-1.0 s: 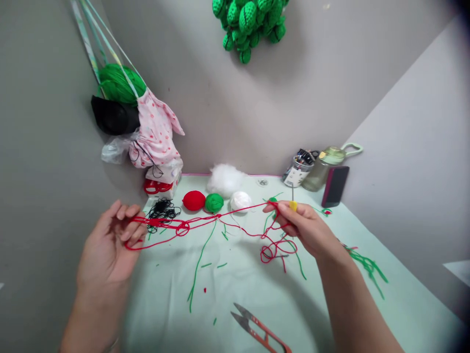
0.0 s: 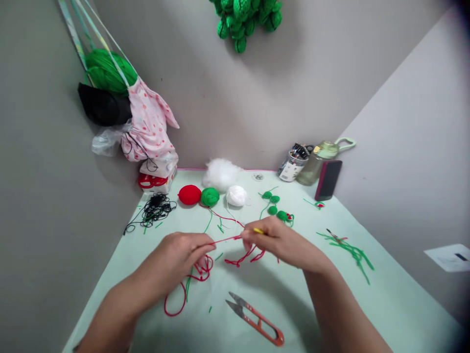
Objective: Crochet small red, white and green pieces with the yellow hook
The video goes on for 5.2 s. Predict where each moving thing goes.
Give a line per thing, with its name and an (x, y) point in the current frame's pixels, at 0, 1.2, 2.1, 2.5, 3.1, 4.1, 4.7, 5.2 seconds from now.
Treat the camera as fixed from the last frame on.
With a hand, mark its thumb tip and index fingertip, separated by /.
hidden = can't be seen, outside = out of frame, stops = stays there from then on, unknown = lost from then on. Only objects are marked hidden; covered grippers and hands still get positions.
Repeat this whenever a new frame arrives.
yellow crochet hook: (258, 231) (250, 240) (332, 191) (240, 250) (232, 253) (286, 212) (301, 211) (312, 207)
loose red yarn: (226, 240) (219, 243) (251, 234) (250, 228) (256, 229) (261, 235) (270, 235) (278, 238)
short green yarn scraps: (221, 226) (221, 226) (221, 226) (221, 226) (221, 226) (221, 226) (223, 231) (193, 275)
left hand: (214, 246)/(211, 264) (208, 248)/(202, 270) (220, 258)/(218, 274) (217, 244)/(218, 263) (216, 245)/(215, 264) (182, 211)/(181, 215) (226, 232)/(224, 222) (183, 290)/(186, 272)
right hand: (237, 233)/(252, 253) (233, 241)/(235, 259) (304, 182)/(303, 197) (223, 250)/(212, 250) (220, 255)/(208, 251) (265, 205)/(267, 221) (279, 203)/(283, 220) (291, 199)/(302, 221)

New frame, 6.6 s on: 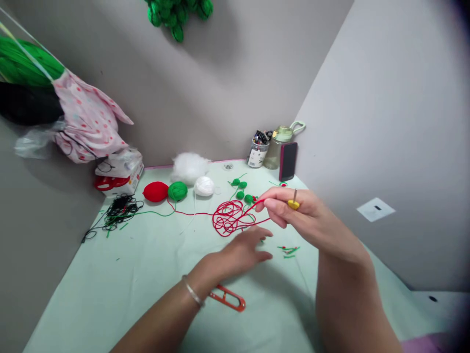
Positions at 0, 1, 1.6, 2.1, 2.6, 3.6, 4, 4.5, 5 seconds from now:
yellow crochet hook: (294, 203) (262, 241) (274, 212) (291, 248) (219, 223) (227, 222) (233, 222) stops
loose red yarn: (231, 218) (217, 210) (211, 208) (211, 207) (214, 207) (217, 208) stops
left hand: (270, 256)/(270, 246) (119, 182)/(118, 191) (186, 200)/(190, 211) (180, 197)/(184, 206) (194, 208)/(204, 217) (209, 217)/(210, 223) (214, 227)/(214, 229) (218, 227)/(216, 233) (220, 229)/(218, 234)
right hand: (265, 197)/(279, 221) (248, 234)/(251, 250) (253, 205)/(250, 217) (276, 244)/(280, 263) (204, 216)/(205, 239) (206, 227)/(210, 236) (209, 222)/(216, 231) (214, 217)/(218, 226) (215, 217)/(219, 225)

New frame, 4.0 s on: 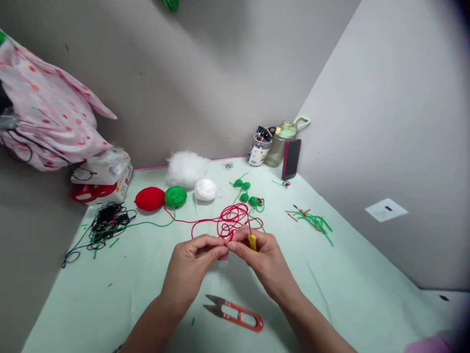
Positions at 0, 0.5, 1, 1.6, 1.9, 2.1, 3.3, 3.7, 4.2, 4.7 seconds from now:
yellow crochet hook: (253, 241) (255, 239) (255, 240) (287, 247) (285, 252) (286, 263) (268, 239) (278, 239) (278, 257) (288, 265)
left hand: (229, 246)/(228, 248) (234, 247)/(231, 254) (237, 249)/(234, 255) (228, 239)/(223, 248) (227, 239)/(222, 249) (225, 239)/(221, 248) (240, 251)/(235, 260) (234, 245)/(226, 261) (196, 242)/(224, 287) (235, 250)/(239, 229)
right hand: (224, 243)/(232, 251) (229, 236)/(233, 245) (230, 235)/(233, 243) (298, 214)/(267, 234) (263, 249)/(262, 250) (258, 255)/(256, 258) (253, 244)/(248, 239) (258, 239)/(247, 242) (255, 262)/(243, 264) (257, 258)/(246, 258)

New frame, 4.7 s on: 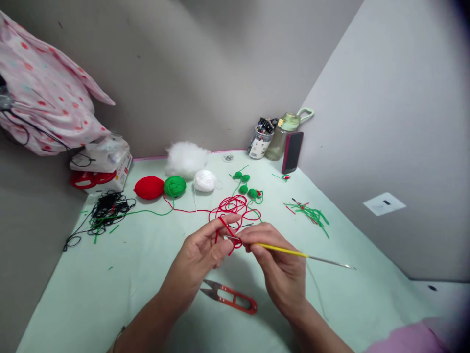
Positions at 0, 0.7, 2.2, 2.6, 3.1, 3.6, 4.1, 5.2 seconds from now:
yellow crochet hook: (282, 250) (292, 238) (284, 252) (289, 251) (294, 232) (253, 283) (283, 229) (280, 228)
left hand: (231, 236)/(236, 217) (238, 238)/(239, 217) (245, 240)/(245, 224) (236, 234)/(234, 219) (237, 237)/(239, 221) (238, 235)/(237, 220) (235, 234)/(233, 227) (236, 235)/(233, 220)
right hand: (252, 244)/(241, 242) (262, 234)/(250, 233) (250, 239)/(241, 233) (258, 246)/(243, 240) (266, 234)/(256, 236) (239, 251)/(228, 242) (264, 228)/(256, 229) (260, 230)/(250, 231)

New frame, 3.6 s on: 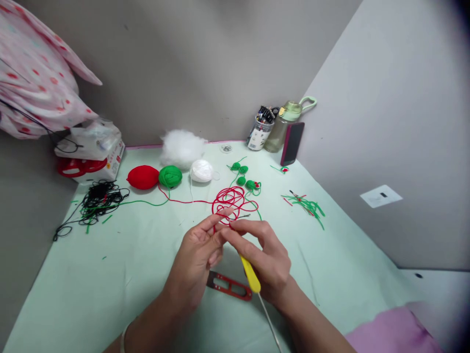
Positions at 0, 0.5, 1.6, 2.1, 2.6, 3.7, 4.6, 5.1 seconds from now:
yellow crochet hook: (250, 273) (282, 218) (279, 218) (268, 222) (275, 220) (277, 235) (258, 265) (284, 223)
left hand: (235, 225)/(234, 210) (231, 224)/(230, 218) (233, 225)/(230, 210) (234, 224)/(234, 209) (237, 231)/(234, 217) (232, 227)/(237, 210) (236, 229)/(227, 202) (232, 228)/(235, 208)
right hand: (236, 241)/(225, 232) (262, 217)/(254, 219) (258, 219)/(247, 221) (244, 222)/(238, 219) (253, 217)/(248, 215) (244, 228)/(238, 226) (239, 234)/(225, 228) (262, 226)/(249, 229)

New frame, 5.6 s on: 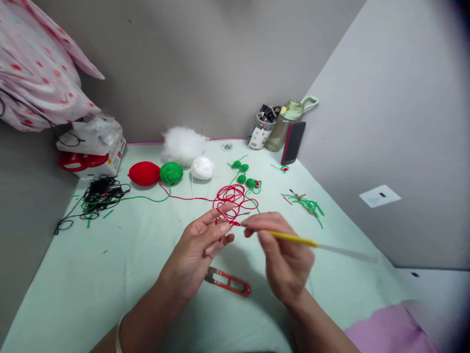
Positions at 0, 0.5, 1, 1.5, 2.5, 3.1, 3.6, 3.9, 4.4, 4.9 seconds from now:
yellow crochet hook: (289, 237) (274, 247) (279, 222) (283, 214) (285, 218) (287, 228) (289, 214) stops
left hand: (234, 220)/(235, 207) (232, 220)/(236, 210) (237, 223)/(238, 208) (231, 218)/(230, 202) (234, 221)/(233, 202) (230, 216)/(230, 205) (226, 213)/(228, 206) (227, 214)/(228, 212) (229, 216)/(232, 213) (231, 217)/(233, 215)
right hand: (256, 227)/(243, 223) (248, 229)/(236, 223) (253, 220)/(240, 219) (259, 216)/(248, 217) (260, 219)/(249, 219) (257, 222)/(247, 217) (269, 213)/(258, 215) stops

